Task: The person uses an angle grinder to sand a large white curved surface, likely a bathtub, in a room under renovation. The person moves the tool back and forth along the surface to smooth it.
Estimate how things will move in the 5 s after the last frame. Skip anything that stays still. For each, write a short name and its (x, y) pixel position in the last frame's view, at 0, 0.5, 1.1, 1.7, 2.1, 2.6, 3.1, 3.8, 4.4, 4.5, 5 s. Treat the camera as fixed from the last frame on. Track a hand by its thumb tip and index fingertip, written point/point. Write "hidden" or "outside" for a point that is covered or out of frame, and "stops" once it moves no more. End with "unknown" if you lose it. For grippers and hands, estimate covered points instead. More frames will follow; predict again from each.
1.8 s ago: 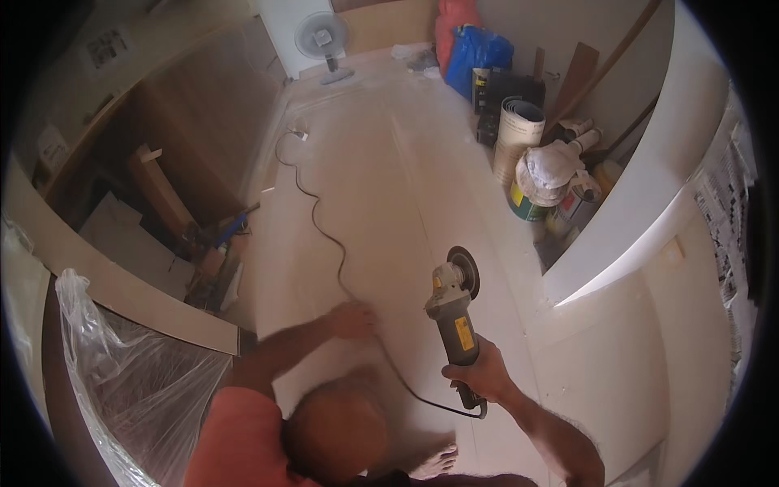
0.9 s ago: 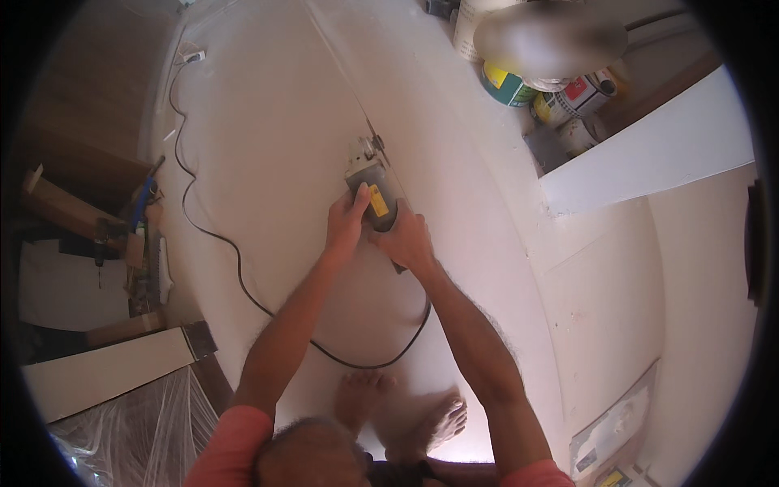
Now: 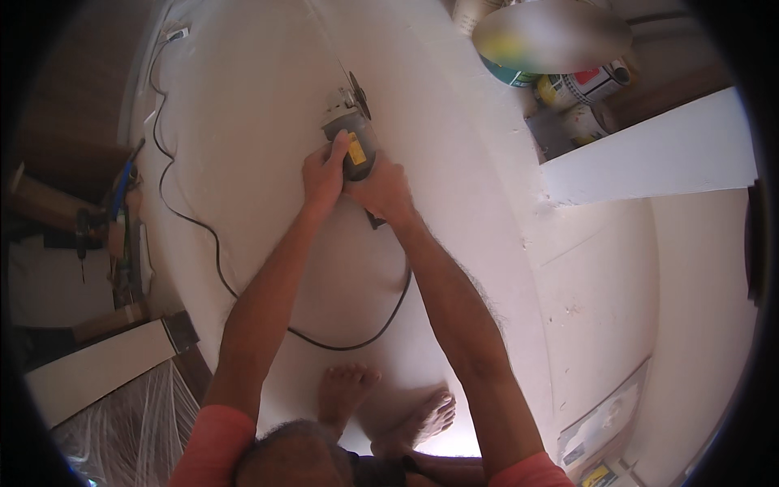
left hand: (342, 133)/(347, 151) (348, 132)/(347, 151) (340, 131)/(347, 151) (343, 132)/(346, 154) (347, 129)/(345, 153) (346, 130)/(345, 153) (347, 135)/(346, 155) (349, 139)/(348, 159) (349, 136)/(347, 158) (349, 138)/(346, 157) (354, 145)/(350, 166)
right hand: (339, 187)/(369, 168) (340, 185)/(369, 170) (343, 188)/(366, 170) (345, 187)/(367, 172) (345, 186)/(365, 176) (343, 188)/(365, 178) (344, 192)/(365, 180) (346, 198)/(367, 188) (347, 194)/(367, 185) (346, 195)/(367, 186) (354, 203)/(371, 191)

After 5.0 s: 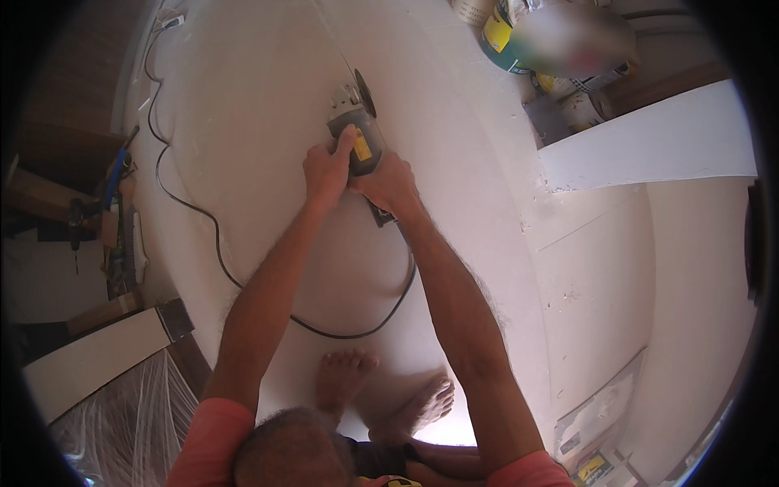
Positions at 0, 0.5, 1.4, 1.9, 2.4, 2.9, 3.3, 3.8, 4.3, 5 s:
black and yellow corded angle grinder: (357, 135) (353, 132) (357, 139) (359, 140) (360, 144) (359, 144) (361, 149) (361, 150) stops
left hand: (351, 128)/(346, 150) (347, 124)/(344, 149) (352, 132)/(348, 154) (353, 134)/(347, 155) (354, 137)/(348, 161) (353, 137)/(349, 159) (355, 142)/(350, 163) (356, 142)/(350, 162) (355, 143)/(349, 165) (359, 148)/(352, 169)
right hand: (350, 186)/(368, 174) (349, 182)/(365, 175) (348, 190)/(368, 180) (348, 190)/(370, 178) (350, 195)/(370, 184) (348, 195)/(370, 185) (354, 200)/(373, 188) (351, 200)/(372, 188) (351, 202)/(374, 189) (357, 206)/(375, 195)

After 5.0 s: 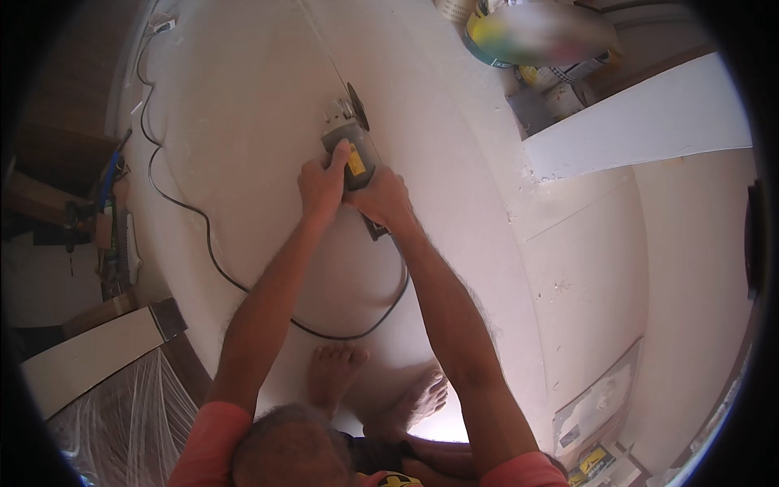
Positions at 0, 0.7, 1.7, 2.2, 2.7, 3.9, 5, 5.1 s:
black and yellow corded angle grinder: (351, 150) (352, 154) (354, 157) (357, 162) (357, 161) (361, 170) stops
left hand: (346, 143)/(341, 165) (346, 145)/(343, 167) (349, 149)/(343, 171) (351, 155)/(348, 173) (350, 153)/(345, 175) (355, 162)/(352, 181) stops
right hand: (345, 199)/(362, 189) (347, 203)/(363, 190) (348, 205)/(367, 193) (352, 213)/(370, 199) (354, 211)/(367, 198) (358, 220)/(373, 204) stops

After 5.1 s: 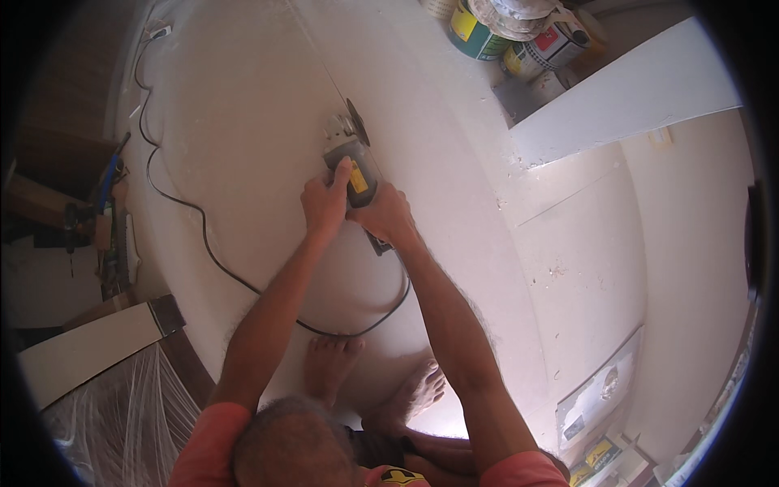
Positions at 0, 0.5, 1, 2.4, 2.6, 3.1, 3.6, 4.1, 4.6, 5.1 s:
black and yellow corded angle grinder: (352, 168) (352, 166) (354, 171) (356, 175) (357, 177) stops
left hand: (346, 160)/(343, 177) (345, 157)/(342, 177) (348, 163)/(345, 182) (350, 167)/(347, 188) (351, 168)/(348, 189) (351, 170)/(346, 188) (352, 174)/(349, 190) stops
right hand: (347, 217)/(365, 201) (348, 215)/(362, 203) (353, 220)/(367, 204) (354, 225)/(368, 210) (355, 226)/(369, 211) (357, 227)/(371, 212) (358, 230)/(371, 214) stops

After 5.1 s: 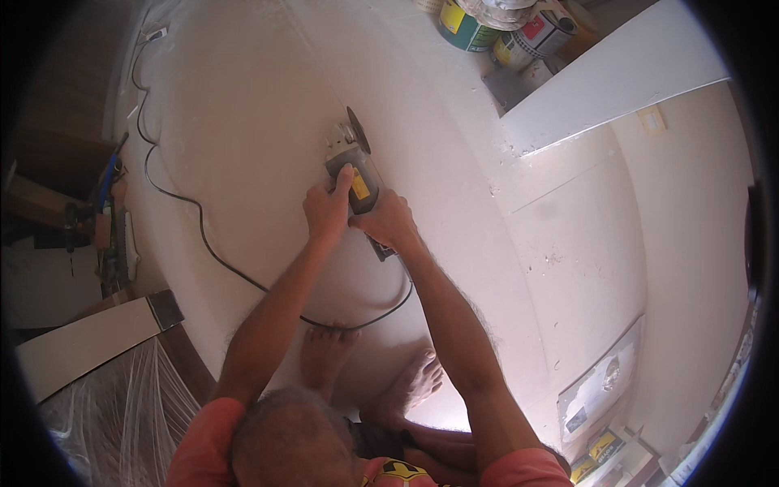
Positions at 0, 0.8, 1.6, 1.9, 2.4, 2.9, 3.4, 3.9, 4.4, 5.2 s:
black and yellow corded angle grinder: (354, 175) (358, 183) (359, 184) (356, 182) (360, 189) (362, 194) (360, 189) (363, 193) stops
left hand: (348, 167)/(345, 187) (351, 176)/(349, 194) (352, 178)/(349, 195) (349, 174)/(347, 192) (353, 181)/(350, 201) (355, 184)/(353, 204) (353, 181)/(351, 199) (357, 186)/(353, 204) (355, 185)/(352, 200) (357, 190)/(353, 208)
right hand: (354, 225)/(367, 210) (358, 233)/(373, 214) (359, 234)/(371, 217) (356, 231)/(370, 215) (359, 238)/(375, 218) (362, 242)/(378, 223) (360, 238)/(375, 220) (362, 244)/(377, 223) stops

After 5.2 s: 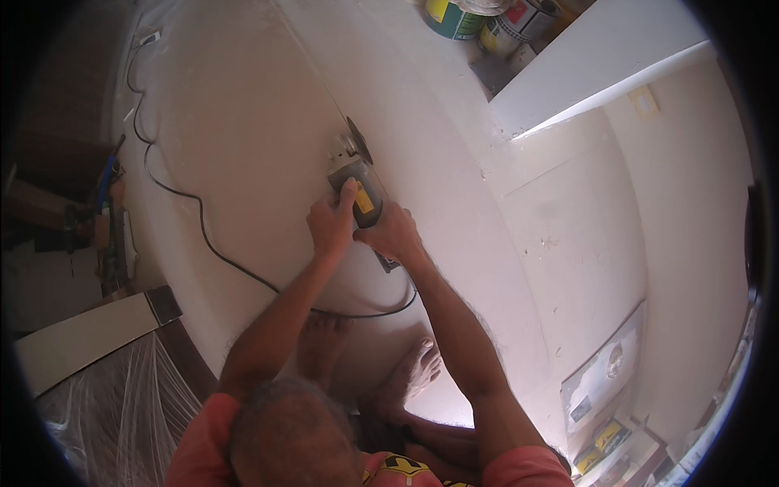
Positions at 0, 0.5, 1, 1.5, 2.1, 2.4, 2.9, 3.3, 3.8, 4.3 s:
black and yellow corded angle grinder: (358, 187) (358, 188) (357, 188) (362, 196) (360, 196) (361, 196) (362, 199) stops
left hand: (352, 182)/(349, 200) (352, 182)/(349, 201) (351, 182)/(348, 199) (356, 189)/(353, 207) (354, 188)/(350, 202) (356, 189)/(352, 204) (357, 191)/(353, 207) (358, 197)/(355, 211) stops
right hand: (359, 239)/(373, 218) (359, 239)/(373, 218) (359, 239)/(373, 219) (364, 244)/(377, 222) (361, 245)/(375, 223) (364, 245)/(377, 223) (363, 248)/(378, 227) stops

